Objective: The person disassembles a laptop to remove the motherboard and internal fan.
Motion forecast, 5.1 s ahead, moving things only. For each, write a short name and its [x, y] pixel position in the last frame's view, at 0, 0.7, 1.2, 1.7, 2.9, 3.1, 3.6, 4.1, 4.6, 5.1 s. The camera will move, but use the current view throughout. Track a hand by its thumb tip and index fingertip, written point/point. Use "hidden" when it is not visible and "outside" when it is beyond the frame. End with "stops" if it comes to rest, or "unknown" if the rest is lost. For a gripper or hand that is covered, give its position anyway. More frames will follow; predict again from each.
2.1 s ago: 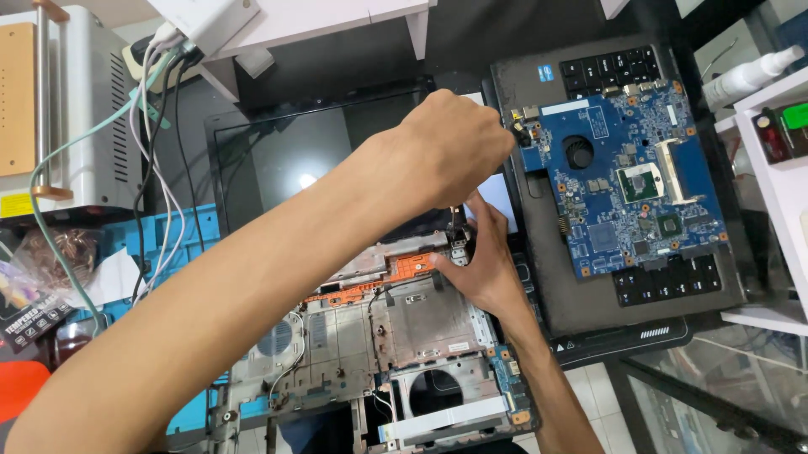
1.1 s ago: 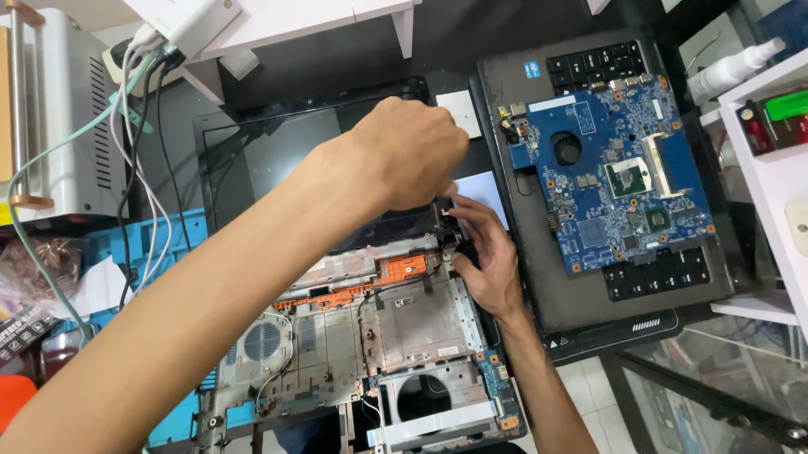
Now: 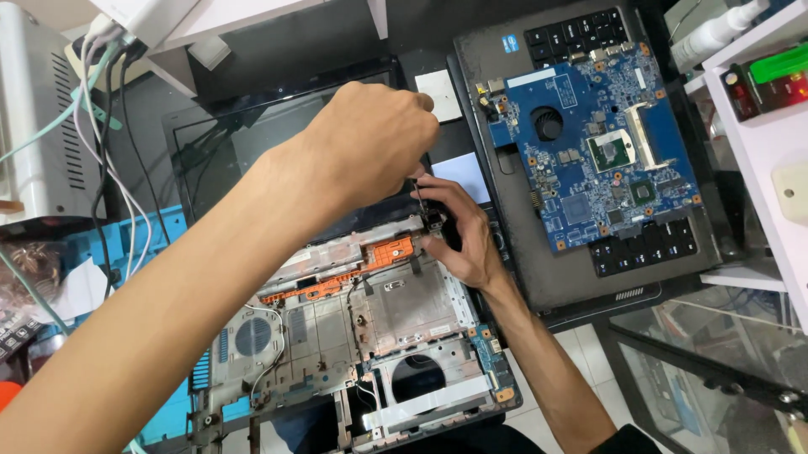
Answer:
small screwdriver: [418, 190] [421, 196] [418, 194] [419, 194] [411, 202] [407, 202] [385, 201] [303, 262] [269, 311] [286, 309]
left hand: [408, 164]/[398, 150] [406, 168]/[403, 153] [409, 166]/[403, 159] [410, 170]/[405, 161] [402, 193]/[385, 175] [397, 193]/[375, 181] [370, 194]/[349, 181] [287, 274]/[265, 266] [251, 323]/[250, 309] [270, 320]/[264, 308]
right hand: [425, 242]/[418, 195] [420, 247]/[413, 197] [427, 235]/[424, 199] [426, 250]/[425, 208] [465, 257]/[461, 220] [470, 256]/[469, 217] [464, 258]/[462, 210] [458, 257]/[452, 225] [400, 303]/[394, 285] [397, 293]/[393, 255]

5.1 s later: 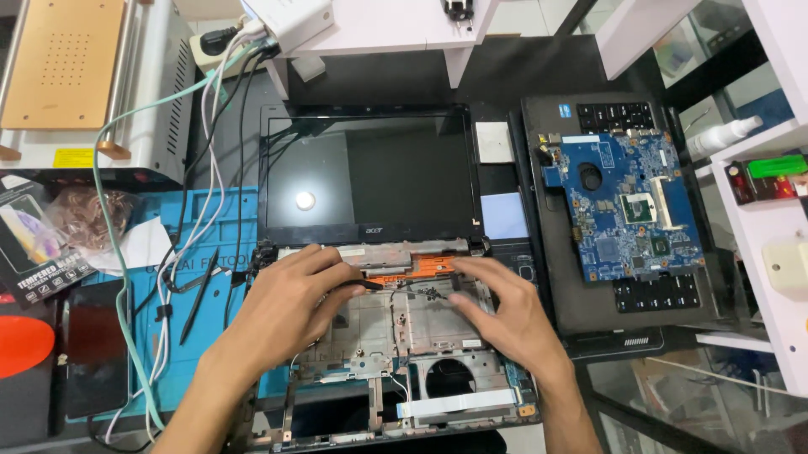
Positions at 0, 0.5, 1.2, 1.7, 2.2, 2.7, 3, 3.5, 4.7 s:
small screwdriver: [370, 285] [436, 221] [476, 216] hidden hidden hidden hidden hidden hidden
left hand: [356, 291]/[350, 281] [406, 218]/[415, 216] [448, 204]/[456, 204] [506, 219]/[499, 213] [514, 211]/[509, 211] [529, 222]/[516, 223] [515, 218]/[510, 217] [528, 227]/[518, 226] [500, 215]/[498, 208]
right hand: [455, 297]/[456, 263] [475, 269]/[484, 226] [472, 271]/[497, 225] [471, 273]/[497, 236] [474, 274]/[499, 238] [473, 278]/[495, 244] [473, 276]/[499, 240] [471, 280]/[497, 245] [473, 275]/[503, 235]

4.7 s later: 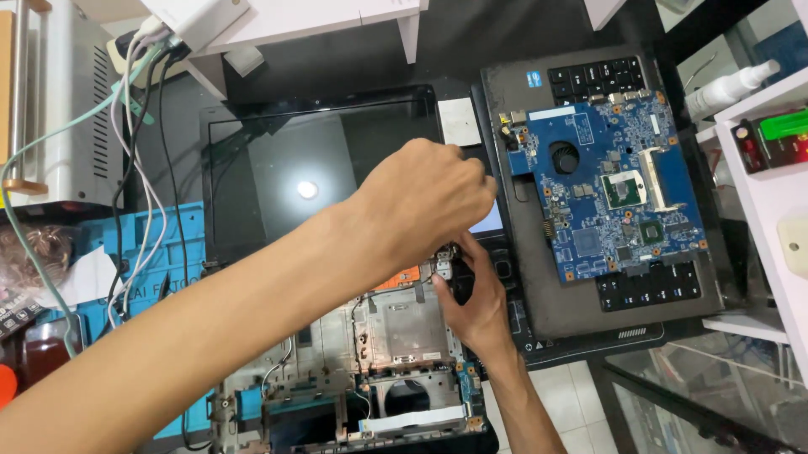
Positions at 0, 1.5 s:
left hand: [445, 218]/[441, 211] [318, 321]/[313, 313]
right hand: [436, 278]/[464, 232] [413, 304]/[396, 278]

